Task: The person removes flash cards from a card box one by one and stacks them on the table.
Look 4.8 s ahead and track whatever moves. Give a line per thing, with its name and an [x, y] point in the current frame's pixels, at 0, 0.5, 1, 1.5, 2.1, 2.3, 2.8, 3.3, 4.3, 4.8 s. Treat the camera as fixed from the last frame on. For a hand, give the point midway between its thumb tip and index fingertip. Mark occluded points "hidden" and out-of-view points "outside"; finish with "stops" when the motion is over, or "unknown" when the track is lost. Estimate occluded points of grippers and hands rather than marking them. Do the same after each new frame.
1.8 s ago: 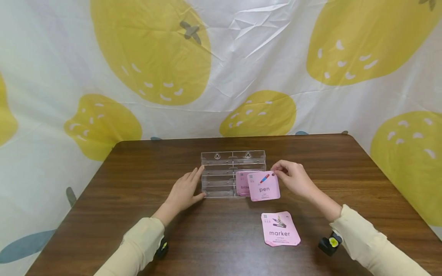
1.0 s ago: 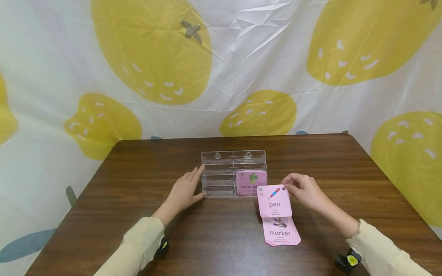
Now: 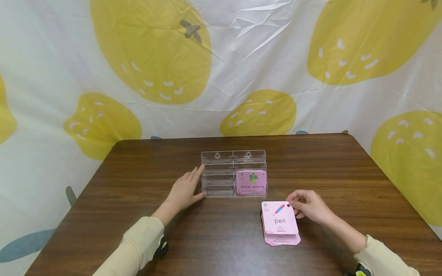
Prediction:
pink pen flash card: [280, 218] [280, 223] [280, 227] stops
right hand: [286, 199] [286, 204] [286, 208] [287, 207] [290, 205] [289, 201] [280, 184] [275, 176] [265, 173] [265, 172]

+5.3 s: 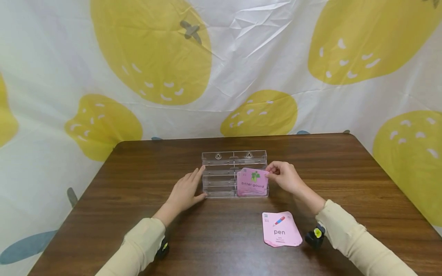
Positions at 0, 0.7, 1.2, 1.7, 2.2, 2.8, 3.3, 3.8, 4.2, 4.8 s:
pink bitter gourd flash card: [253, 181] [255, 178] [255, 174] [260, 179] [267, 186] [274, 197] [280, 205] [281, 214] [281, 220] [280, 225]
right hand: [266, 172] [267, 166] [267, 162] [271, 165] [279, 171] [284, 180] [288, 188] [289, 196] [288, 203] [288, 206]

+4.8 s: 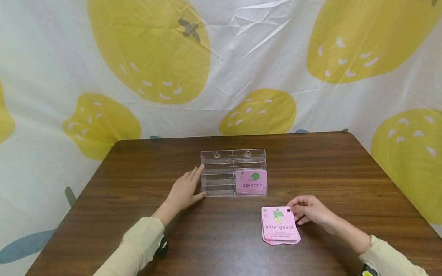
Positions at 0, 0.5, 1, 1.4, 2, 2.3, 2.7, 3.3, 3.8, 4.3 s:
right hand: [287, 205] [286, 207] [286, 208] [292, 206] [301, 194] [290, 186] [278, 176] [272, 170] [265, 171] [265, 171]

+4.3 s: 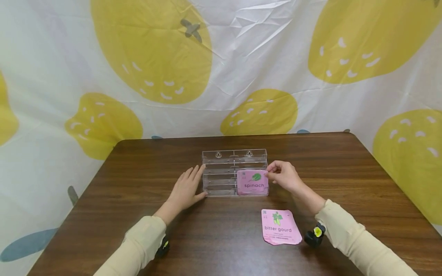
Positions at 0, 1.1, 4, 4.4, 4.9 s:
pink spinach flash card: [253, 182] [253, 174] [279, 224] stops
right hand: [266, 171] [266, 163] [288, 206] stops

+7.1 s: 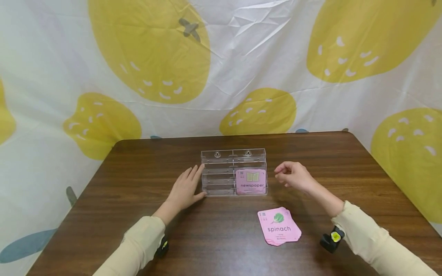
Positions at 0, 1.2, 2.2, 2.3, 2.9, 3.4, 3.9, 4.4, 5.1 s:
pink newspaper flash card: [251, 182] [251, 182] [252, 180] [253, 180] [254, 176] [256, 176] [262, 184] [270, 193] [274, 203]
right hand: [275, 173] [266, 171] [265, 169] [266, 168] [267, 165] [270, 165] [275, 170] [282, 177] [286, 186]

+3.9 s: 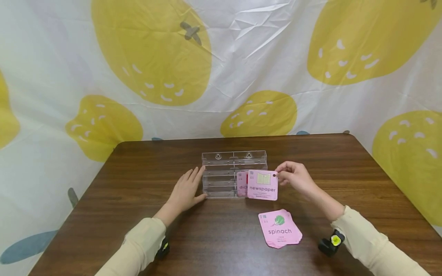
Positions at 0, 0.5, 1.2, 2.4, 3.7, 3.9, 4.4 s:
pink newspaper flash card: [262, 186] [271, 195] [275, 205] [277, 222] stops
right hand: [276, 171] [282, 179] [286, 188] [287, 204] [289, 198] [289, 195] [279, 184]

